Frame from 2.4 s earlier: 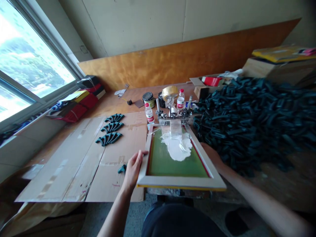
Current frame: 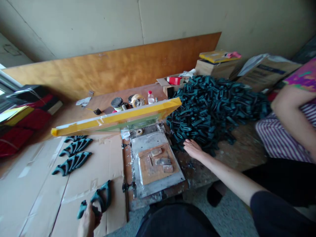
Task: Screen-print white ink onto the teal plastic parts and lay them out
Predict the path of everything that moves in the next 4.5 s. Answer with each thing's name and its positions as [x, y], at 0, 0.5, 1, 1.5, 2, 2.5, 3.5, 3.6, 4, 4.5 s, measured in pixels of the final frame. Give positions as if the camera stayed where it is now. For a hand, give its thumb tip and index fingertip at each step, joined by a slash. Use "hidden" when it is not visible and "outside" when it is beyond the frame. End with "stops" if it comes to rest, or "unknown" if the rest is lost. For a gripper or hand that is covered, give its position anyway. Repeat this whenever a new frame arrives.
screen printing frame with green mesh: [126, 121] [126, 121] [147, 163] [149, 161] [151, 162] [150, 132] [151, 112] [151, 112] [151, 112] [156, 160]
clear plastic squeegee: [146, 133] [146, 133] [146, 133] [151, 162] [150, 168] [137, 123] stops
teal plastic handle part: hidden [158, 161] hidden hidden hidden [148, 163] [90, 212] [83, 219] [80, 221] [72, 228]
teal plastic handle part: hidden hidden hidden hidden hidden hidden [189, 127] [189, 125] [159, 159] hidden
right hand: [184, 147]/[180, 149] [162, 157]/[157, 158] unknown

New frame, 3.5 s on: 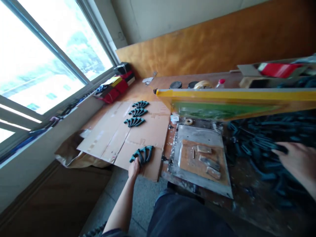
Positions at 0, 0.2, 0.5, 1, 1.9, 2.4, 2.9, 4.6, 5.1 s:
screen printing frame with green mesh: [217, 105] [217, 105] [217, 105] [199, 156] [194, 154] [204, 150] [206, 106] stops
clear plastic squeegee: [209, 111] [209, 111] [209, 111] [209, 111] [202, 162] [206, 121] hidden hidden hidden
teal plastic handle part: [150, 153] [150, 153] [150, 153] [150, 153] [150, 153] [150, 153] [150, 153] [144, 145] [137, 134]
teal plastic handle part: [145, 154] [145, 154] [145, 154] [145, 154] [145, 154] [145, 154] [145, 154] [139, 144] [133, 133]
teal plastic handle part: [140, 155] [140, 155] [140, 155] [140, 155] [140, 155] [140, 155] [140, 155] [135, 142] [129, 131]
teal plastic handle part: [141, 157] [136, 157] [136, 157] [138, 158] [138, 158] [138, 158] [138, 158] [129, 143] [125, 131]
teal plastic handle part: [277, 147] [283, 145] [207, 157] hidden hidden hidden [199, 151] [124, 145] [121, 132]
right hand: [275, 148]/[272, 146] [276, 146]/[273, 135] [213, 156]/[202, 151] [231, 147]/[223, 139] [212, 163]/[202, 161] [226, 120]/[227, 113] [202, 156]/[203, 159] unknown

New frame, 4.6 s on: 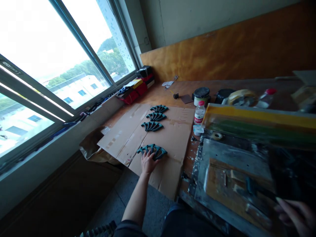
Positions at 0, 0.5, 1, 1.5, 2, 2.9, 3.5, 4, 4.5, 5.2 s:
screen printing frame with green mesh: [259, 125] [259, 125] [285, 127] [228, 181] [228, 181] [296, 131] [288, 128] [288, 128] [248, 188] [229, 182]
clear plastic squeegee: hidden hidden hidden [243, 159] [251, 190] hidden hidden hidden [247, 148] [241, 184]
teal plastic handle part: [162, 154] [154, 141] stops
teal plastic handle part: [157, 152] [150, 138] [152, 140] stops
teal plastic handle part: [152, 149] [147, 135] [148, 139] stops
teal plastic handle part: [147, 149] [143, 135] [145, 139] stops
teal plastic handle part: [141, 151] [139, 136] [141, 139] stops
teal plastic handle part: hidden [242, 184] hidden hidden hidden [247, 188] [185, 168] [182, 176] stops
teal plastic handle part: hidden hidden hidden hidden hidden hidden outside [269, 204] hidden hidden
left hand: [159, 160]/[155, 153] [152, 144]/[148, 138] [196, 110]/[208, 124] [196, 172]/[189, 158] [195, 172]/[190, 161] [198, 120]/[207, 123] [187, 171]/[187, 180] [187, 142]/[187, 145] [196, 157]/[198, 157] [194, 171]/[191, 163]

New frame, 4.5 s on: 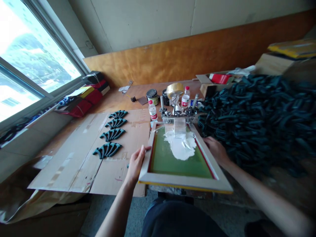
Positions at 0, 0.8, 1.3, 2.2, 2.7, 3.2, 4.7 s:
screen printing frame with green mesh: [180, 153] [177, 156] [179, 157] [181, 108] [181, 108] [180, 156] [186, 132]
clear plastic squeegee: [180, 127] [180, 153] [180, 128] stops
teal plastic handle part: hidden hidden hidden [207, 139] [188, 156] hidden [183, 154]
left hand: [145, 146]/[150, 146] [153, 159]/[152, 154] [148, 150]/[149, 147] [130, 168]/[135, 176] [137, 143]/[139, 150] [146, 147]/[150, 145] [138, 120]/[148, 121]
right hand: [200, 139]/[195, 133] [187, 157]/[183, 160] [184, 128]/[183, 117] [210, 145]/[204, 146] [196, 153]/[185, 148] [201, 142]/[196, 138] [196, 132]/[197, 133]

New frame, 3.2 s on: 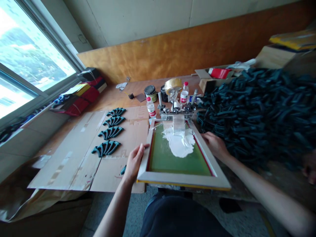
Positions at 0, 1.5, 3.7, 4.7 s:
screen printing frame with green mesh: [179, 153] [185, 129] [185, 102] [175, 151]
clear plastic squeegee: [179, 124] [179, 124] hidden [178, 144]
teal plastic handle part: hidden [182, 150] [126, 175] [122, 173]
left hand: [144, 145]/[148, 143] [134, 118]/[145, 119] [130, 161]/[128, 160] [153, 155]/[150, 149]
right hand: [199, 139]/[194, 134] [195, 128]/[196, 129] [185, 152]/[177, 148] [184, 146]/[182, 149]

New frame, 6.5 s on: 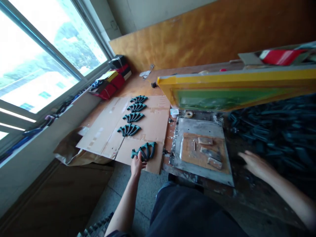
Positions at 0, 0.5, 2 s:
screen printing frame with green mesh: [220, 92] [220, 92] [196, 147]
right hand: [237, 156]/[235, 153] [212, 147]/[205, 143] [207, 150]/[202, 147]

